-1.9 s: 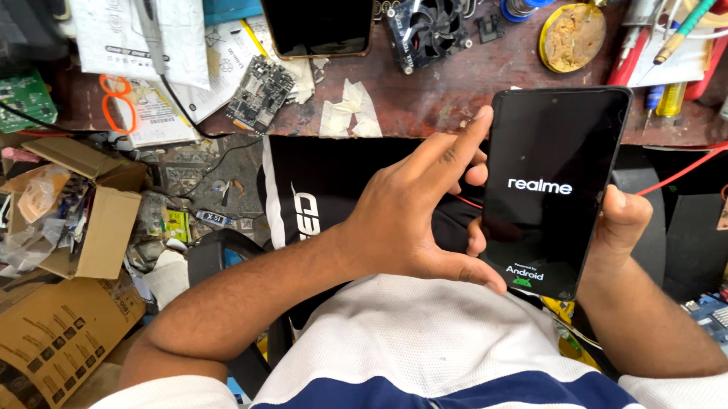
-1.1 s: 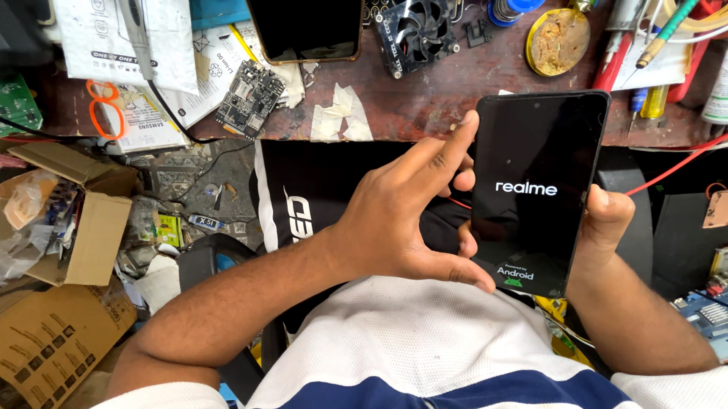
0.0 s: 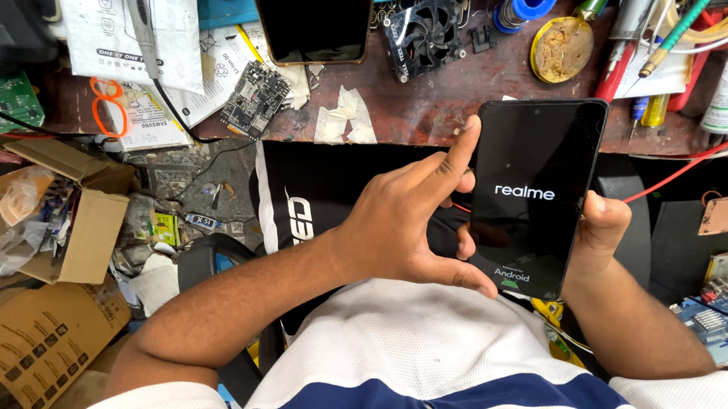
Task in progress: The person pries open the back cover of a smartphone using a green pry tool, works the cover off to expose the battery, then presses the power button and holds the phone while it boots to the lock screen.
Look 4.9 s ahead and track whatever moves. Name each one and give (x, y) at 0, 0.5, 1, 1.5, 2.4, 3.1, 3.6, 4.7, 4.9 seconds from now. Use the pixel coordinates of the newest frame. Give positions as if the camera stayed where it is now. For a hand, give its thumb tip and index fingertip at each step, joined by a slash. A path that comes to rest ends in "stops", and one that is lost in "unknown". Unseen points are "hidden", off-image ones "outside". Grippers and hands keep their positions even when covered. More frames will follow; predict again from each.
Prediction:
black Realme smartphone: (531, 198) (528, 198) (528, 198) (529, 200) (529, 192) (525, 185) stops
left hand: (487, 304)/(465, 128) (486, 305)/(463, 127) (486, 304)/(463, 128) (486, 305)/(463, 128) (469, 301)/(469, 119) (467, 288)/(469, 117) stops
right hand: (596, 204)/(513, 144) (590, 204)/(505, 143) (595, 202)/(499, 145) (595, 203)/(502, 148) (597, 196)/(504, 144) (587, 192)/(492, 147) stops

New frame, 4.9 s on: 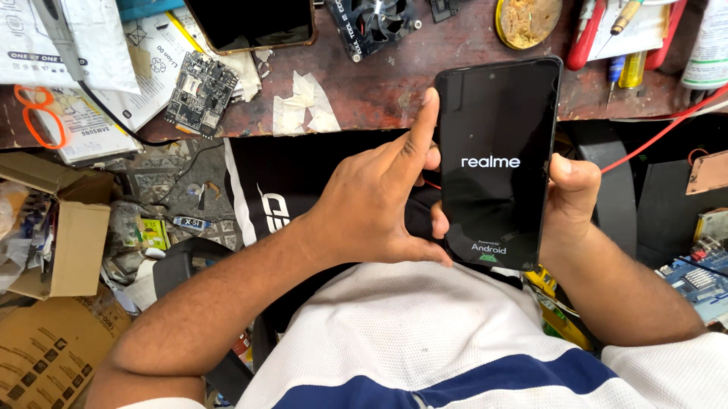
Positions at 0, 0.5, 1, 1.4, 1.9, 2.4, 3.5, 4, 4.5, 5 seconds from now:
black Realme smartphone: (494, 164) (493, 164) (492, 161) (486, 160) (487, 163) (485, 166) (485, 166) (482, 164) (467, 185) (421, 186)
left hand: (447, 271)/(427, 93) (448, 270)/(426, 93) (446, 271)/(425, 91) (455, 266)/(425, 83) (451, 268)/(425, 83) (455, 269)/(425, 81) (454, 271)/(425, 81) (453, 267)/(423, 82) (450, 204)/(411, 76) (422, 221)/(418, 115)
right hand: (562, 163)/(461, 127) (564, 162)/(458, 131) (564, 162)/(444, 142) (561, 163)/(460, 128) (558, 164)/(461, 118) (538, 162)/(458, 124) (538, 164)/(454, 120) (536, 162)/(455, 118) (506, 191)/(440, 141) (441, 232)/(427, 161)

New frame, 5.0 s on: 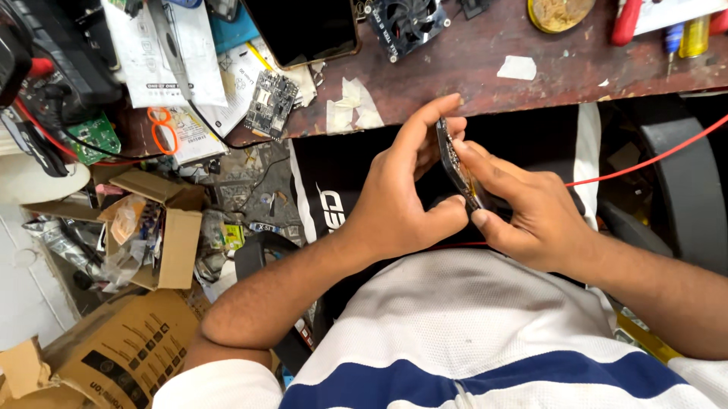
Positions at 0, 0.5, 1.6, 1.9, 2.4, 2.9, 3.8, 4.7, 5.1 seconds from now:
black Realme smartphone: (458, 170) (464, 179) (466, 176) (489, 203) (475, 221) (481, 214) (486, 215) (491, 213) (540, 134)
left hand: (459, 201)/(450, 103) (457, 203)/(456, 110) (472, 213)/(467, 98) (483, 203)/(466, 130) (447, 196)/(452, 196) (452, 191)/(458, 191) (460, 195)/(465, 191) (461, 191)/(470, 181) (481, 119)/(490, 91)
right hand: (483, 216)/(464, 147) (474, 223)/(461, 147) (476, 216)/(464, 143) (524, 207)/(464, 169) (487, 220)/(457, 179) (486, 222)/(459, 160) (485, 220)/(459, 162) (490, 204)/(461, 166) (538, 110)/(499, 118)

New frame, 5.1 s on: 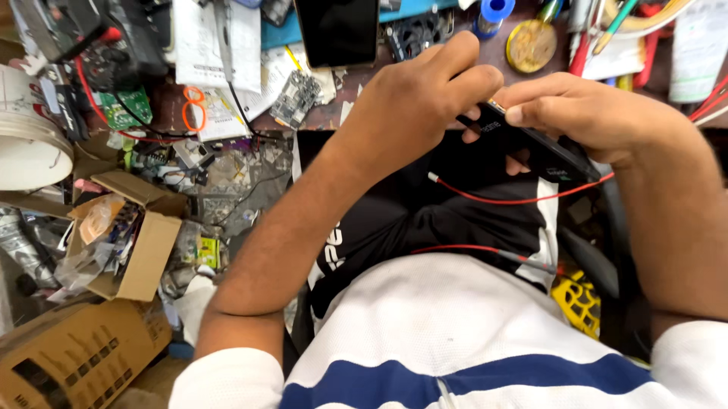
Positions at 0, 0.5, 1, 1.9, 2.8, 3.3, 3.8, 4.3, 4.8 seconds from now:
black Realme smartphone: (514, 136) (524, 120) (524, 121) (520, 121) stops
left hand: (472, 116)/(481, 88) (484, 91)/(488, 74) (483, 99)/(486, 75) (485, 115)/(484, 79) (473, 89)/(481, 78) (474, 89)/(479, 78) (484, 102)/(478, 79) (478, 91)/(478, 78) (480, 94)/(478, 78)
right hand: (512, 123)/(482, 131) (515, 96)/(481, 115) (521, 96)/(481, 111) (511, 101)/(482, 112) stops

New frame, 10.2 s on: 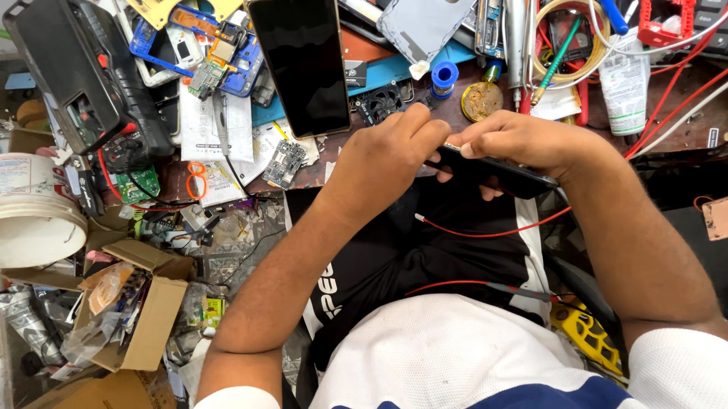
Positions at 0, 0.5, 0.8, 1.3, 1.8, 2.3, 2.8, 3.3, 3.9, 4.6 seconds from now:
left hand: (429, 144)/(436, 134) (428, 148)/(433, 137) (428, 147)/(432, 137) (427, 147)/(432, 137) (429, 147)/(432, 138) (432, 150)/(433, 138) (428, 147)/(432, 138) (428, 148)/(432, 139) (429, 153)/(431, 142) (437, 174)/(430, 147)
right hand: (467, 153)/(442, 164) (466, 156)/(446, 165) (468, 156)/(445, 165) (466, 156)/(443, 163) (468, 155)/(443, 162) (467, 156)/(443, 164) (466, 157)/(445, 166) (466, 156)/(445, 167) (467, 156)/(447, 164) (475, 151)/(465, 164)

